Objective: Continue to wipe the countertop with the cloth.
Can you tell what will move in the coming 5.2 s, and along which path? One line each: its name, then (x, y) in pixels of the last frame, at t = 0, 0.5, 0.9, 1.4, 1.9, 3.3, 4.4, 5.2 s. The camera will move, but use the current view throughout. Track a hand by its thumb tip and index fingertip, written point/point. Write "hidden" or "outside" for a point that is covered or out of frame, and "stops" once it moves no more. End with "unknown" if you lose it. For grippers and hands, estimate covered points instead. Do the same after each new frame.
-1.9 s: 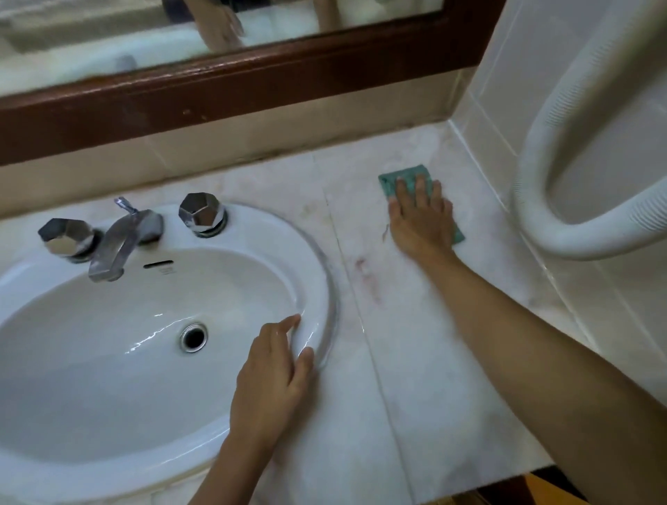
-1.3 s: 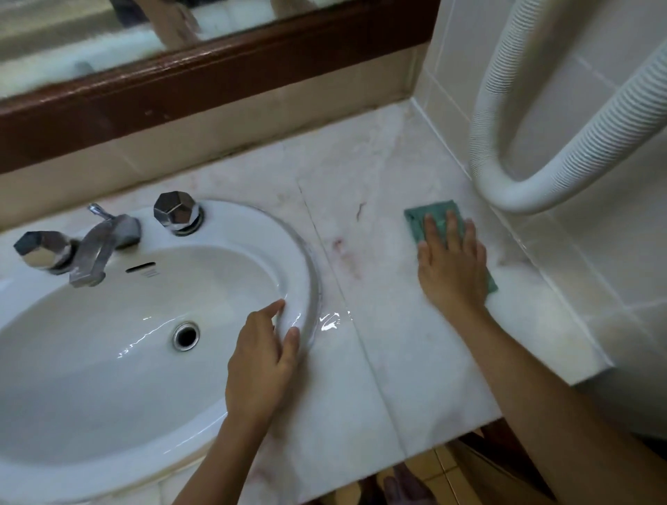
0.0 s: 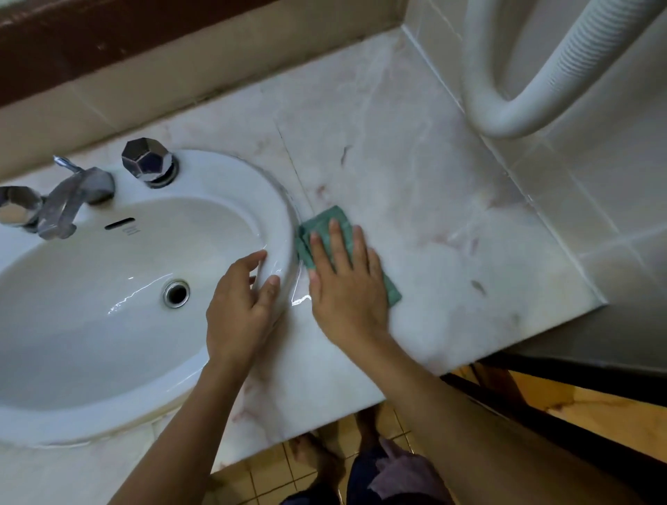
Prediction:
green cloth: (346, 262) (467, 206) (346, 320) (394, 239) (370, 311) outside outside outside
left hand: (273, 277)/(264, 252) (272, 274)/(261, 250) (268, 283)/(267, 263) (251, 322)/(250, 298) (185, 388)/(179, 356) outside outside outside
right hand: (317, 273)/(323, 236) (439, 202)/(452, 175) (319, 339)/(317, 293) (364, 243)/(375, 210) (345, 322)/(344, 278) outside outside outside

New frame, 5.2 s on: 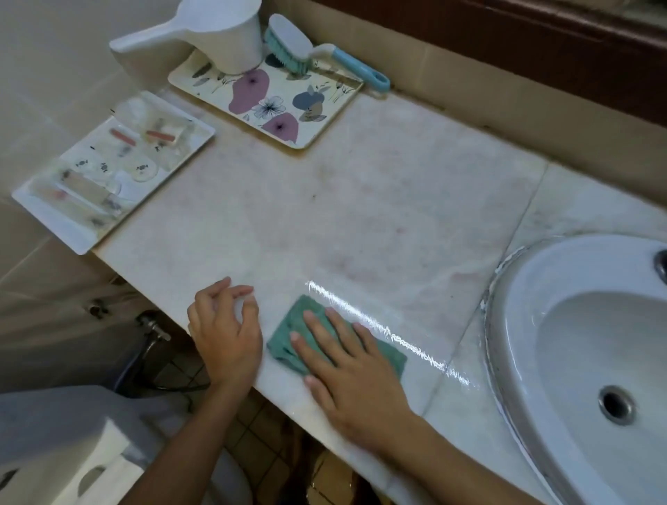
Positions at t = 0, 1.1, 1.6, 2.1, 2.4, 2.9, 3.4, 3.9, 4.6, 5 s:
green cloth: (333, 348) (369, 245) (254, 322) (359, 287) (379, 397) (371, 233) (453, 278) outside outside outside
left hand: (249, 300)/(252, 291) (171, 253)/(175, 243) (166, 245)/(172, 242) (167, 249)/(175, 244) (286, 265)/(296, 254) (299, 263)/(299, 245) (302, 263)/(301, 248) (406, 362)/(420, 343) outside outside
right hand: (311, 376)/(301, 334) (341, 241)/(350, 211) (228, 350)/(222, 314) (328, 283)/(346, 251) (355, 421)/(349, 373) (351, 247)/(348, 219) (424, 276)/(441, 245) (468, 502)/(493, 452) outside outside

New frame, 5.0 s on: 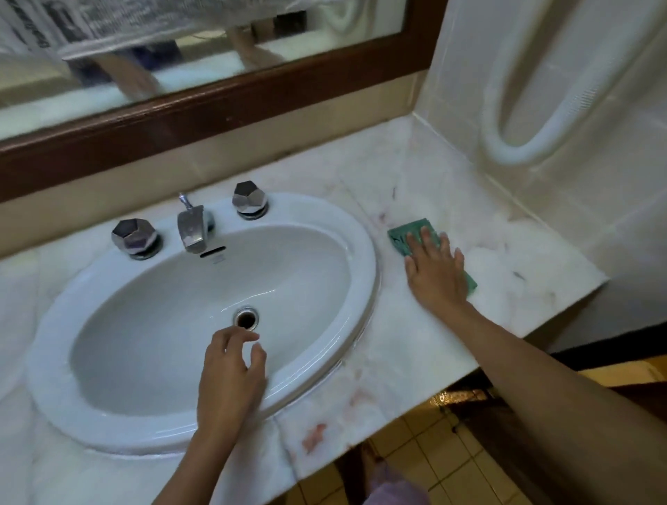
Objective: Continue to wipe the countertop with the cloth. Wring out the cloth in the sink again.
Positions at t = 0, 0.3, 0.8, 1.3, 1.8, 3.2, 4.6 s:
green cloth: (431, 258) (429, 248) (371, 324) (239, 361) (179, 295) (150, 316) (144, 322)
left hand: (256, 346)/(260, 337) (256, 345)/(261, 338) (238, 389)/(249, 368) (170, 333)/(180, 309) (155, 319)/(127, 326) (127, 303)/(117, 286) (139, 376)/(97, 372)
right hand: (411, 256)/(413, 234) (414, 244)/(414, 226) (374, 295)/(354, 292) (158, 391)/(161, 380) (215, 299)/(212, 293) (133, 388)/(163, 344) (189, 319)/(166, 301)

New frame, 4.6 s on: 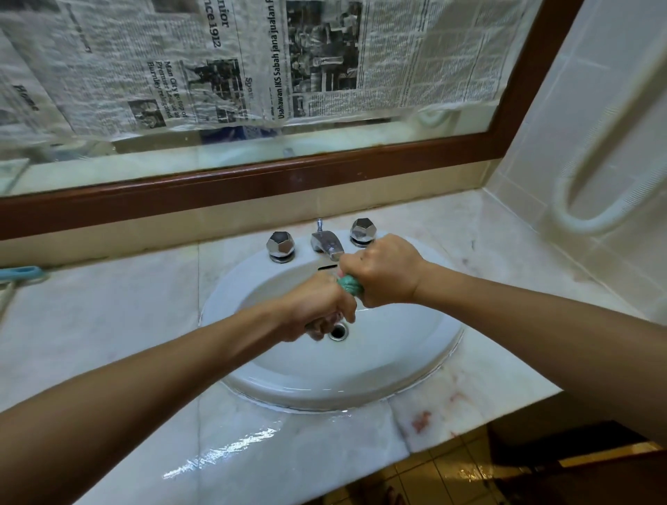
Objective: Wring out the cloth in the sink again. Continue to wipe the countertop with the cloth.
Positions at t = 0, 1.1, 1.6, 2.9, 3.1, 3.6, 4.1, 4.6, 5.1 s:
green cloth: (350, 285) (360, 371) (388, 396) (548, 307) (541, 271) (513, 314) (502, 275) (561, 285) (547, 351)
left hand: (346, 319)/(337, 305) (342, 354)/(344, 338) (342, 374)/(353, 373) (459, 306)/(439, 294) (460, 304)/(438, 293) (463, 304)/(441, 294) (466, 306)/(439, 296) (478, 307)/(445, 297) (464, 305)/(456, 292)
right hand: (368, 292)/(356, 277) (343, 381)/(347, 390) (391, 384)/(377, 399) (527, 304)/(515, 289) (520, 260)/(516, 249) (496, 320)/(483, 298) (485, 275)/(479, 259) (540, 277)/(532, 265) (529, 359)/(510, 337)

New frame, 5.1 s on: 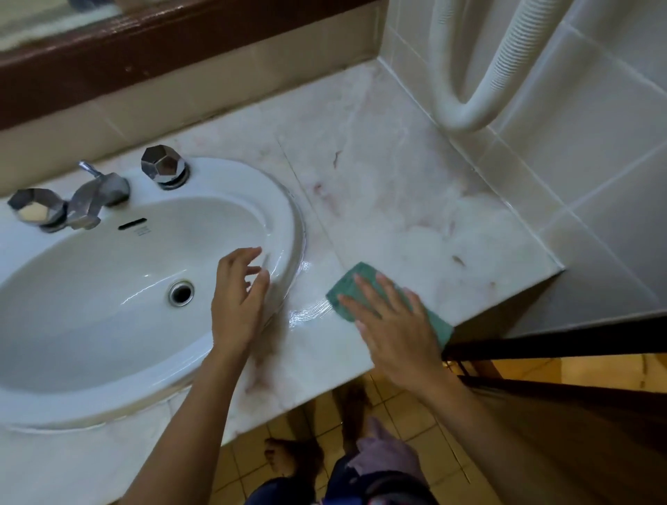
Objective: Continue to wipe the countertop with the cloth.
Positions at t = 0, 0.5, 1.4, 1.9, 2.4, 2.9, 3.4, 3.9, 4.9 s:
green cloth: (388, 309) (337, 311) (396, 264) (345, 162) (407, 254) (347, 279) (293, 351) (129, 470) outside
left hand: (265, 270)/(264, 249) (219, 355)/(212, 330) (274, 260)/(265, 245) (276, 259)/(269, 247) (275, 259)/(265, 246) (269, 263)/(263, 250) (140, 415)/(144, 389) outside outside
right hand: (362, 322)/(347, 294) (301, 330)/(292, 293) (370, 265)/(375, 228) (321, 160)/(326, 136) (385, 251)/(392, 221) (316, 276)/(331, 240) (255, 353)/(283, 309) (75, 474)/(143, 412) outside

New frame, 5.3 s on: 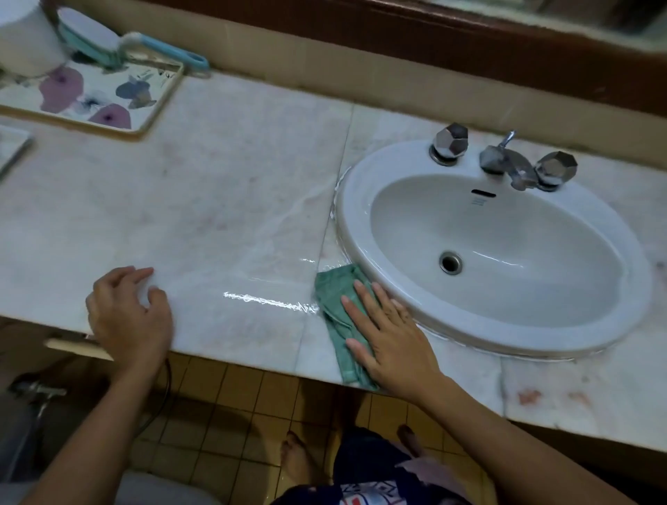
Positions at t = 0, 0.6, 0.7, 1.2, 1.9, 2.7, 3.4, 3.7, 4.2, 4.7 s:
green cloth: (354, 325) (338, 304) (329, 282) (226, 248) (267, 213) (272, 139) (228, 163) (153, 290) (146, 170) (208, 209)
left hand: (153, 292)/(149, 274) (156, 292)/(152, 273) (157, 292)/(152, 275) (154, 291)/(150, 274) (156, 292)/(151, 274) (154, 290)/(151, 271) (156, 293)/(155, 276) (75, 283)/(73, 266) (18, 264)/(21, 247) (17, 258)/(25, 247)
right hand: (348, 336)/(348, 293) (320, 311)/(328, 268) (313, 286)/(322, 248) (211, 257)/(218, 221) (249, 220)/(259, 189) (254, 139)/(270, 120) (205, 171)/(220, 147) (153, 320)/(134, 284) (123, 175)/(137, 149) (196, 215)/(196, 189)

